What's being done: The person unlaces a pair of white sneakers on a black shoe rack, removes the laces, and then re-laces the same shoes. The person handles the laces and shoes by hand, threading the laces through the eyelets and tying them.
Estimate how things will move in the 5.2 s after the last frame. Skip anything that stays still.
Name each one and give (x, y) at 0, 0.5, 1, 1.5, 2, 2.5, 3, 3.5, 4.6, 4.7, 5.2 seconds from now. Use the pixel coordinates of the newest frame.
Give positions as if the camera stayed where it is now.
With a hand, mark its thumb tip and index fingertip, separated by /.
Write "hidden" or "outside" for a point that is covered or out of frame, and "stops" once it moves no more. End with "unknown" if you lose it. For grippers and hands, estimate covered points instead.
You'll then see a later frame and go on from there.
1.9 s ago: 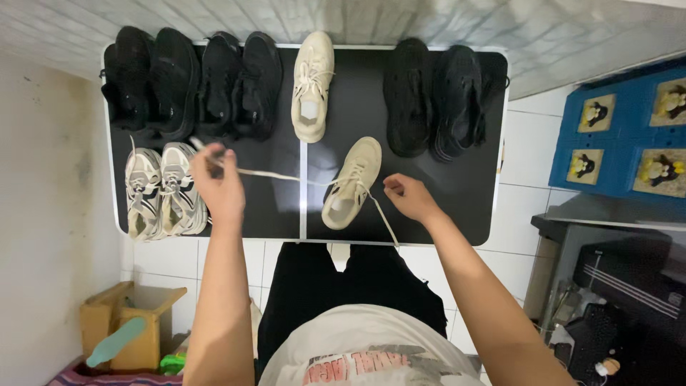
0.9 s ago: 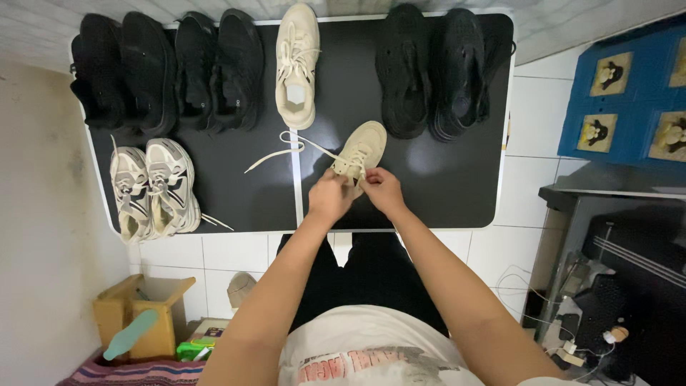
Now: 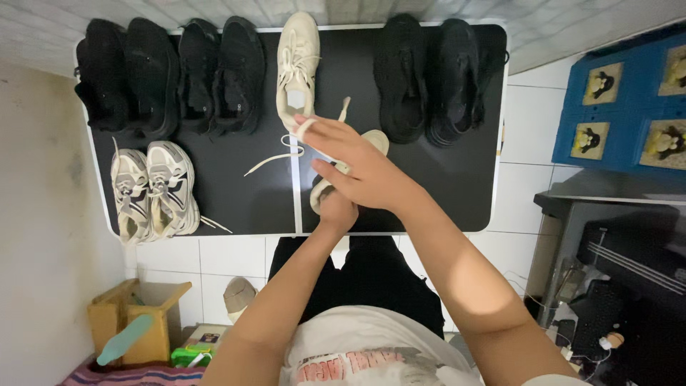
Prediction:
cream white sneaker: (348, 172) (352, 172) (354, 173) (356, 176) (364, 177) (358, 177) (338, 181) (324, 181) (310, 177) (309, 177) (308, 185)
white shoelace: (325, 151) (346, 161) (348, 165) (352, 169) (359, 169) (360, 167) (339, 172) (322, 177) (315, 175) stops
left hand: (353, 194)/(356, 179) (357, 188)/(356, 179) (353, 192)/(357, 184) (351, 194)/(355, 187) (356, 193)/(362, 186) (344, 193)/(354, 183) (326, 197)/(331, 190) (314, 197)/(318, 188) (308, 191)/(308, 181) (310, 192)/(309, 182) (305, 191)/(300, 182)
right hand: (318, 166)/(304, 138) (368, 175)/(371, 171) (363, 185)/(365, 183) (365, 185)/(368, 187) (383, 179)/(378, 181) (388, 169)/(391, 168) (381, 164)/(381, 166) (378, 161)/(373, 153) (422, 172)/(425, 172) (437, 170)/(439, 169) (350, 195)/(358, 192)

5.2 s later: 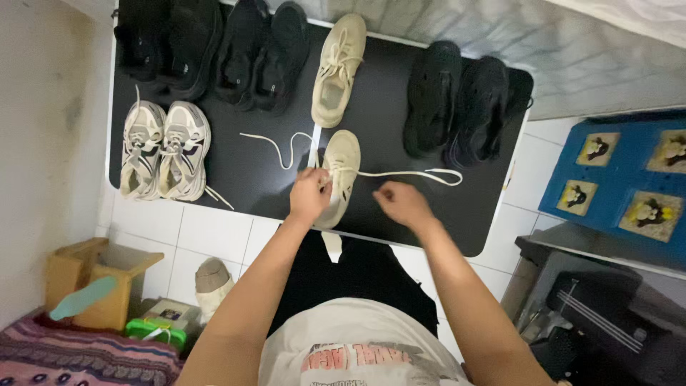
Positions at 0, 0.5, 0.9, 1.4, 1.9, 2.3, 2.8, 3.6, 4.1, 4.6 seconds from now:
cream white sneaker: (338, 178) (334, 173) (348, 172) (351, 173) (351, 177) (350, 184) (356, 174) stops
white shoelace: (345, 170) (341, 169) (351, 173) (350, 170) (349, 175) (348, 184) (353, 174) (353, 171) (355, 166) (355, 165)
left hand: (330, 184)/(327, 175) (329, 186)/(328, 169) (329, 190)/(333, 175) (336, 194)/(343, 175) (335, 193)/(339, 183) (336, 201)/(333, 193) (316, 167)/(316, 179) (278, 157)/(285, 167) (234, 155)/(242, 165) (211, 147)/(211, 168)
right hand: (374, 197)/(381, 196) (345, 193)/(349, 184) (367, 194)/(370, 184) (363, 193)/(353, 179) (362, 195)/(351, 180) (359, 191)/(360, 187) (401, 159)/(391, 181) (434, 165)/(435, 176) (458, 163)/(458, 170) (489, 165)/(475, 173)

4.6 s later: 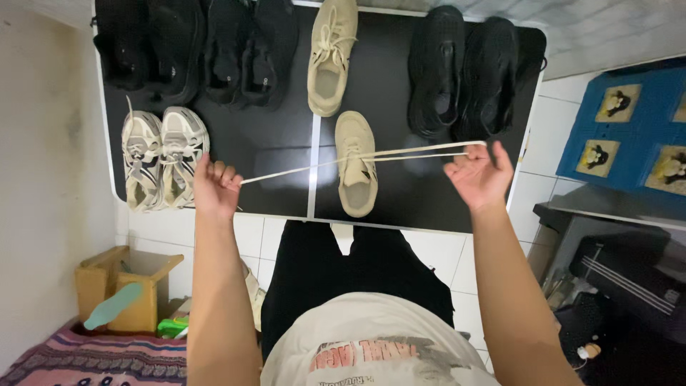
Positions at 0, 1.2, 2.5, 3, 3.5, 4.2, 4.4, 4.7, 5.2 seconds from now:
cream white sneaker: (356, 164) (356, 164) (358, 168) (369, 169) (366, 170) (368, 176) (371, 180) (366, 172) (369, 172)
white shoelace: (355, 157) (355, 161) (359, 160) (373, 166) (369, 165) (373, 171) (371, 172) (376, 167) (387, 167)
left hand: (205, 152)/(208, 173) (342, 174)/(333, 177) (343, 184)/(346, 175) (346, 196)/(354, 188) (360, 178)/(360, 167) (351, 184)/(353, 174) (348, 180)/(356, 171) (338, 182)/(347, 172) (344, 178)/(347, 172)
right hand: (497, 144)/(483, 154) (372, 174)/(372, 157) (364, 163)/(369, 159) (379, 166)/(382, 162) (376, 164)/(374, 162) (378, 173)/(384, 183) (375, 167)/(373, 173) (387, 168)/(384, 173) (409, 167)/(401, 169)

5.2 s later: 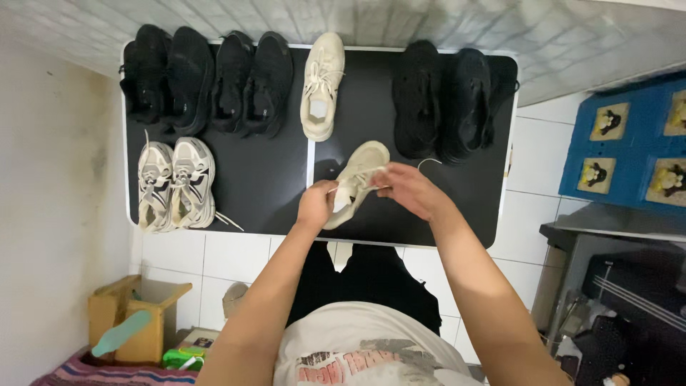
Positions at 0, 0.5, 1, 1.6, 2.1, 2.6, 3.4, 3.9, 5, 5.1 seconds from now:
cream white sneaker: (354, 183) (361, 188) (365, 189) (365, 189) (346, 187) (342, 187) (337, 194) (338, 176) (337, 188) (337, 188)
white shoelace: (369, 177) (382, 182) (410, 185) (416, 182) (401, 184) (382, 182) (347, 183) (348, 169) (335, 179) (336, 179)
left hand: (334, 191)/(337, 185) (339, 191)/(342, 186) (345, 190)/(346, 185) (340, 189)/(341, 184) (330, 190)/(327, 178) (332, 199)/(340, 173) (333, 203)/(332, 190) (342, 195)/(343, 181) (346, 200)/(341, 195) (345, 199)/(340, 193)
right hand: (388, 175)/(381, 178) (396, 185)/(385, 177) (412, 191)/(420, 184) (484, 161)/(469, 174) (459, 186)/(458, 201) (358, 204)/(365, 198) (345, 201)/(350, 186) (333, 206)/(348, 210) (342, 181)/(344, 179) (346, 179)/(347, 177)

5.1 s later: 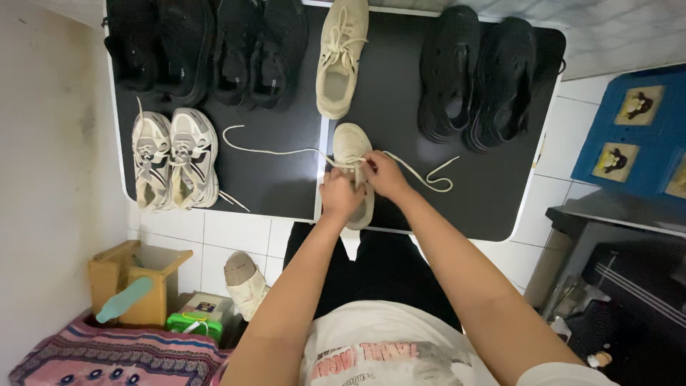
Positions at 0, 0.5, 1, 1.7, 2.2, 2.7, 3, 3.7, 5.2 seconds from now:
cream white sneaker: (353, 174) (376, 179) (389, 165) (372, 161) (368, 159) (365, 162) (370, 162) (364, 161) (359, 173)
white shoelace: (352, 163) (377, 174) (391, 166) (401, 156) (407, 161) (433, 161) (431, 167) (422, 173) (359, 164)
left hand: (362, 186)/(356, 178) (371, 198)/(367, 187) (374, 182)/(373, 166) (365, 171)/(355, 153) (360, 169)/(349, 152) (359, 170)/(344, 157) (359, 187)/(358, 161) (353, 182)/(345, 167) (349, 172)/(351, 162)
right hand: (363, 164)/(364, 161) (394, 169)/(394, 167) (414, 159)/(409, 168) (434, 157)/(431, 164) (448, 180)/(449, 183) (509, 165)/(507, 167) (512, 186)/(510, 196) (363, 177)/(375, 134) (363, 170)/(359, 159)

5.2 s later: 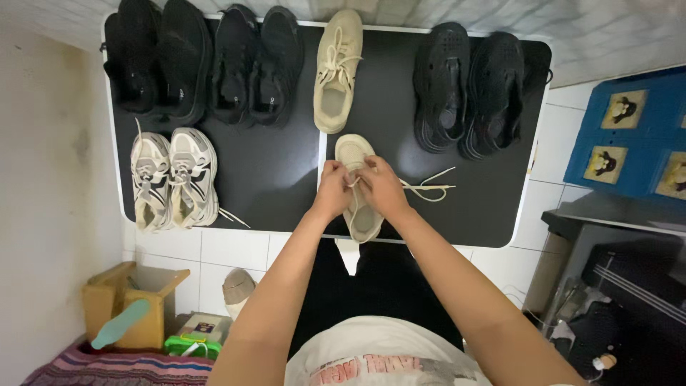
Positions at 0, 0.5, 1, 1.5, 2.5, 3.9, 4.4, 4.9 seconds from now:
cream white sneaker: (358, 188) (347, 189) (347, 193) (349, 195) (364, 196) (361, 201) stops
white shoelace: (357, 178) (360, 172) (468, 153) (440, 201) (292, 179) (274, 223) (265, 212) (297, 192)
left hand: (347, 186)/(349, 176) (328, 187)/(325, 180) (326, 186)/(322, 183) (417, 200)/(412, 164) (239, 159)/(265, 194) (171, 171)/(188, 204) (138, 169)/(182, 177) (86, 155)/(117, 136)
right hand: (361, 184)/(357, 173) (391, 156)/(386, 166) outside/(653, 150) (489, 242)/(491, 238) (383, 209)/(384, 189) (329, 264)/(327, 255) (345, 260)/(335, 258) (446, 254)/(437, 259)

